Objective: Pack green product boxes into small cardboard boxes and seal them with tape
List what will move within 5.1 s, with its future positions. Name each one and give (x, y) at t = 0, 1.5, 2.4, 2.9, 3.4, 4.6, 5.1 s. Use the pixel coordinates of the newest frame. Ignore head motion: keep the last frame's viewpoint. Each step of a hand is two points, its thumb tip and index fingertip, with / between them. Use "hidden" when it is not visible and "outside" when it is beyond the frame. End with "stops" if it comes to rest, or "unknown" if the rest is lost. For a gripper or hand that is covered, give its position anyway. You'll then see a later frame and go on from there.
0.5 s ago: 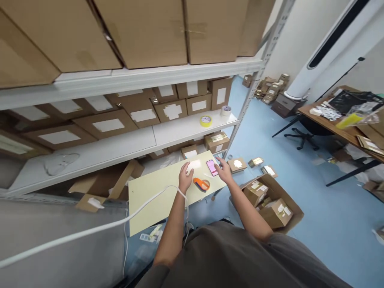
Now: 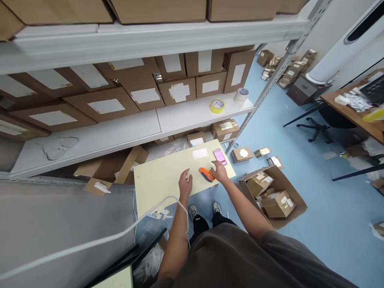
orange and blue tape dispenser: (207, 174) (188, 169) (188, 157) (185, 124) (182, 120) hidden hidden
left hand: (191, 174)/(190, 169) (172, 167)/(175, 165) (152, 156)/(160, 155) (160, 140)/(134, 131) (159, 154)/(153, 149) outside unknown
right hand: (211, 168)/(209, 162) (195, 180)/(198, 175) (187, 166)/(192, 159) (189, 130)/(188, 126) (185, 123)/(182, 116) outside outside

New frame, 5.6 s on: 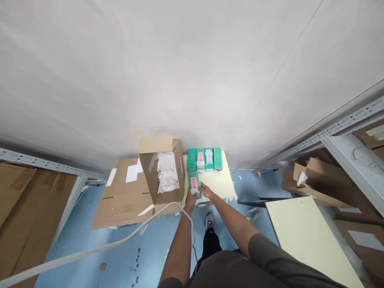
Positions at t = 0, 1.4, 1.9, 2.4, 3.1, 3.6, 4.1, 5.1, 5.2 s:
green product box: (194, 184) (278, 197) (342, 250) (347, 257) (329, 256) (345, 266) (346, 270) (343, 263) (345, 266)
right hand: (196, 188)/(196, 183) (280, 211)/(282, 204) (344, 255)/(344, 256) (343, 250)/(349, 260) (323, 258)/(336, 258) (328, 260)/(343, 263) (336, 260)/(348, 266) (333, 261)/(340, 262) (354, 267)/(366, 275)

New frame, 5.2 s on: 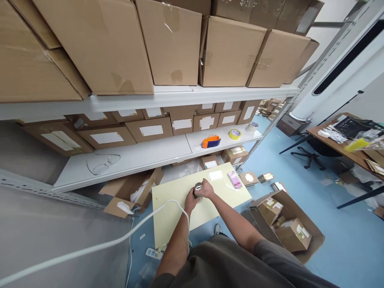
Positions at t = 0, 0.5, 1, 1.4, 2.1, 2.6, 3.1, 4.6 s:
white bottle with metal lid: (198, 188) (203, 174) (200, 171) (200, 166) (201, 165) (201, 164) (201, 168) hidden
left hand: (202, 198)/(198, 187) (203, 196)/(192, 177) (206, 168)/(196, 160) (208, 161)/(199, 156) (206, 158)/(194, 147) (208, 161)/(198, 151) (204, 161)/(195, 153) (197, 190)/(195, 185)
right hand: (197, 193)/(199, 184) (201, 169)/(203, 164) (204, 174)/(200, 163) (201, 182)/(204, 159) (200, 178)/(206, 157) (200, 178)/(207, 156) (198, 182)/(204, 162) (199, 196)/(198, 191)

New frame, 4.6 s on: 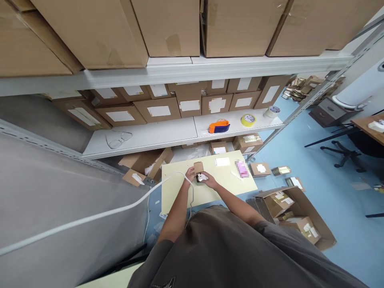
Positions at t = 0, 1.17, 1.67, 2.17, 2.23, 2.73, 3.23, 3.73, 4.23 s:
orange and blue tape dispenser: (219, 126) (219, 126) (219, 126) (219, 126) (219, 126) (219, 126) (218, 124) (218, 132) (219, 168)
green product box: (200, 176) (201, 177) (183, 171) (170, 168) (170, 168) (175, 168) stops
left hand: (199, 173)/(198, 168) (203, 176)/(200, 172) (183, 169)/(181, 166) (167, 166)/(166, 163) (166, 166)/(164, 162) (206, 153)/(206, 147) (208, 158)/(208, 152) (203, 165)/(204, 158) (201, 181)/(203, 175)
right hand: (200, 179)/(200, 174) (202, 175)/(206, 174) (182, 170)/(183, 169) unknown

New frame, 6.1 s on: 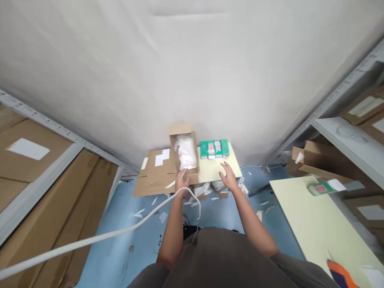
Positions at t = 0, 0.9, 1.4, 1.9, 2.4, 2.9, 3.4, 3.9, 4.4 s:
foldable brown cardboard box with white labels: (155, 172) (145, 172) (123, 174) (78, 173) (118, 146) (269, 175) (336, 193) outside outside
left hand: (188, 176)/(188, 169) (136, 187)/(131, 186) (113, 195)/(111, 195) (67, 207)/(68, 202) (113, 186)/(113, 174) (228, 180)/(226, 166) (304, 181)/(301, 174) (371, 245)/(363, 235) (362, 207)/(362, 189)
right hand: (220, 172)/(219, 164) (166, 185)/(170, 177) (170, 183)/(175, 178) (154, 183)/(161, 175) (173, 174)/(178, 164) (275, 218)/(280, 212) (310, 231)/(315, 229) (338, 252)/(340, 249) outside

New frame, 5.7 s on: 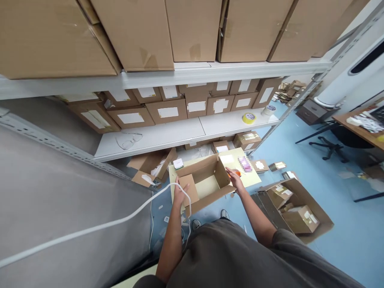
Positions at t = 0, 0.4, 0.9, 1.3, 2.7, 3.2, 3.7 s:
foldable brown cardboard box with white labels: (203, 182) (205, 183) (205, 184) (203, 186) (196, 191) (201, 192) (201, 187)
right hand: (228, 174)/(225, 168) (229, 174)/(223, 173) (235, 185)/(224, 176) (233, 187)/(225, 179) (217, 190)/(219, 180) (215, 186)/(216, 177) (236, 180)/(233, 175)

